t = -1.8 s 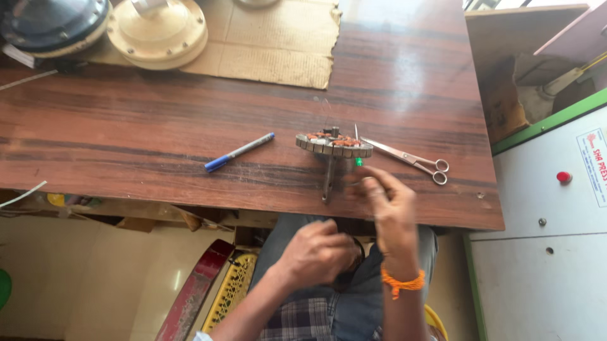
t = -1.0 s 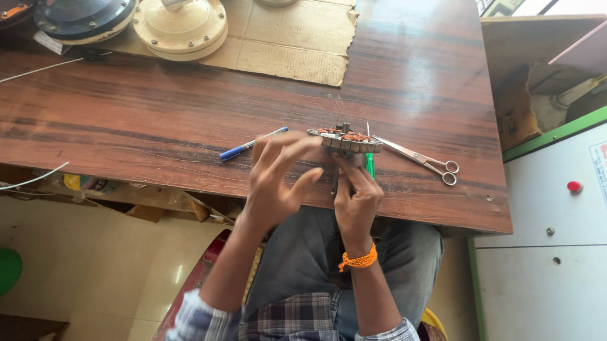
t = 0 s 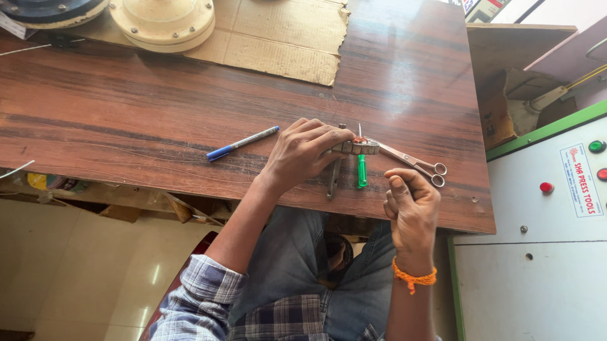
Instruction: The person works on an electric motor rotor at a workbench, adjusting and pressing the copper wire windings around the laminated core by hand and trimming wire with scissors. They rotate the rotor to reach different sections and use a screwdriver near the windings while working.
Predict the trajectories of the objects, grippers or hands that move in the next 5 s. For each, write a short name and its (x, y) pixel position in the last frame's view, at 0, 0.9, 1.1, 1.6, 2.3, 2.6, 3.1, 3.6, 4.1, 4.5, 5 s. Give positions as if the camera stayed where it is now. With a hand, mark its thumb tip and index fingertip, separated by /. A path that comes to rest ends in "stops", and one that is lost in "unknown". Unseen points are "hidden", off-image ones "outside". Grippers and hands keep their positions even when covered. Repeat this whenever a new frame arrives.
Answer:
left hand: (345, 156)/(351, 132) (350, 162)/(353, 128) (359, 130)/(351, 97) (333, 131)/(348, 126) (337, 137)/(347, 131) (349, 165)/(364, 133) (342, 158)/(354, 130) (343, 154)/(353, 126) (346, 152)/(354, 125) (347, 155)/(354, 125) (357, 116)/(346, 81)
right hand: (393, 176)/(387, 176) (372, 101)/(373, 97) (355, 96)/(363, 95) (353, 140)/(352, 135) (343, 176)/(334, 172) (356, 181)/(351, 176) (373, 150)/(376, 147) (373, 142)/(374, 138) (378, 133)/(377, 129) (362, 96)/(367, 95) (368, 79)/(376, 80)

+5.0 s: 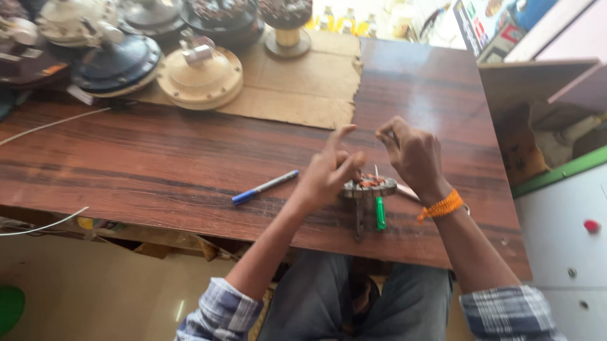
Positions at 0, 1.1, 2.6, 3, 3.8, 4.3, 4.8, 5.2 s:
left hand: (367, 169)/(357, 136) (352, 180)/(359, 178) (369, 204)/(375, 179) (364, 204)/(370, 179) (360, 181)/(369, 173) (355, 182)/(368, 177) (375, 205)/(383, 178) (374, 204)/(379, 181)
right hand: (378, 132)/(385, 133) (367, 203)/(368, 199) (393, 195)/(397, 194) (381, 176)/(384, 176) (367, 179)/(366, 177) (370, 217)/(359, 213) (390, 218)/(386, 213) (397, 198)/(400, 197)

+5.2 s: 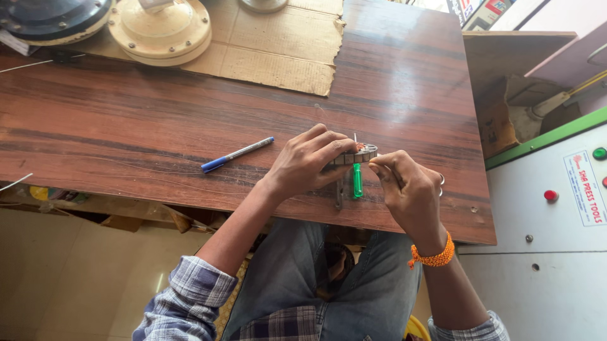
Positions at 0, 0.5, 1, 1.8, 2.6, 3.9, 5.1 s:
motor rotor with copper windings and shaft: (343, 157) (340, 157) (338, 157) (329, 159) (336, 161) (330, 158) (324, 160)
left hand: (350, 169)/(356, 143) (344, 168)/(352, 142) (346, 169)/(349, 142) (330, 148)/(340, 140) (349, 171)/(354, 142) (341, 149)/(333, 106) (333, 159)/(340, 138)
right hand: (374, 162)/(378, 160) (369, 143)/(370, 143) (360, 131)/(365, 131) (340, 161)/(343, 156) (365, 186)/(359, 181) (344, 130)/(348, 126) (342, 192)/(335, 189)

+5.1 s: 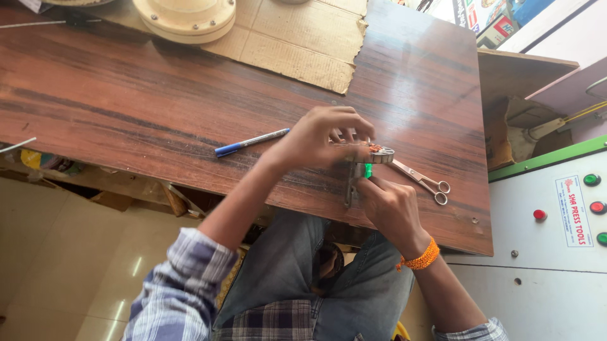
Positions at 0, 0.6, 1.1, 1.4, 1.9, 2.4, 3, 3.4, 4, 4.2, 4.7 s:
left hand: (366, 155)/(376, 135) (365, 168)/(378, 143) (382, 147)/(374, 103) (372, 137)/(377, 133) (354, 145)/(367, 140) (371, 172)/(381, 142) (371, 166)/(384, 146) (366, 162)/(380, 145) (375, 130)/(374, 124) (359, 139)/(371, 131) (360, 144)/(365, 140)
right hand: (364, 189)/(358, 186) (394, 162)/(399, 161) (383, 132)/(388, 131) (382, 126)/(390, 124) (362, 174)/(363, 171) (369, 199)/(368, 194) (393, 151)/(393, 147) (385, 127)/(386, 127) (375, 117)/(382, 115) (372, 133)/(375, 130) (366, 171)/(365, 165)

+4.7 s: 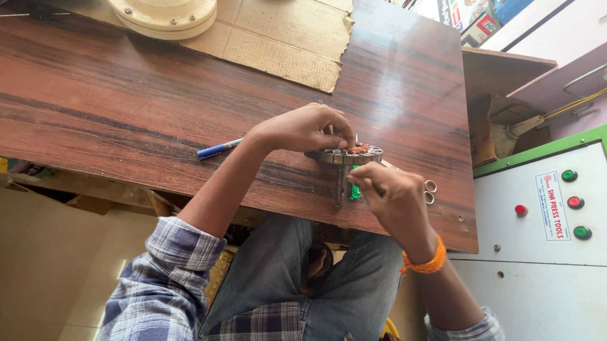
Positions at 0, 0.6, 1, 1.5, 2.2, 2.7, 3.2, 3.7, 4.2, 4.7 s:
motor rotor with copper windings and shaft: (344, 156) (354, 160) (358, 159) (352, 156) (351, 159) (345, 159) (350, 159) (366, 151) (381, 152) (380, 154)
left hand: (347, 148)/(352, 142) (383, 157)/(366, 130) (360, 170)/(373, 146) (353, 166)/(366, 146) (366, 141)/(368, 136) (345, 146)/(359, 143) (353, 141)/(363, 136) (370, 162)/(383, 139) (381, 162)/(394, 141) (377, 164)/(385, 140)
right hand: (354, 176)/(352, 170) (354, 195)/(345, 189) (393, 175)/(396, 174) (377, 139)/(381, 137) (366, 129)/(372, 129) (357, 174)/(355, 168) (357, 190)/(351, 190) (372, 186)/(369, 180) (397, 179)/(399, 171) (424, 166)/(414, 165)

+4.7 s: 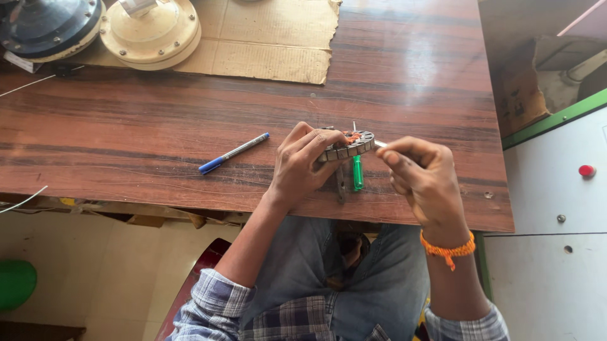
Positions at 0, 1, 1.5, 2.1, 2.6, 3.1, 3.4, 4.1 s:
motor rotor with copper windings and shaft: (343, 150) (335, 149) (319, 155) (319, 154) (322, 158) (321, 159) (316, 157) (325, 153)
left hand: (344, 160)/(344, 135) (346, 133)/(336, 108) (319, 139)/(330, 130) (314, 145)/(326, 139) (330, 173)/(337, 139) (326, 168)/(330, 143) (320, 166)/(325, 136) (331, 131)/(335, 123)
right hand: (389, 155)/(382, 156) (329, 84)/(328, 85) (342, 139)/(343, 140) (329, 174)/(326, 168) (346, 192)/(342, 186) (346, 158)/(348, 157) (333, 137)/(333, 135) (332, 119)/(340, 118)

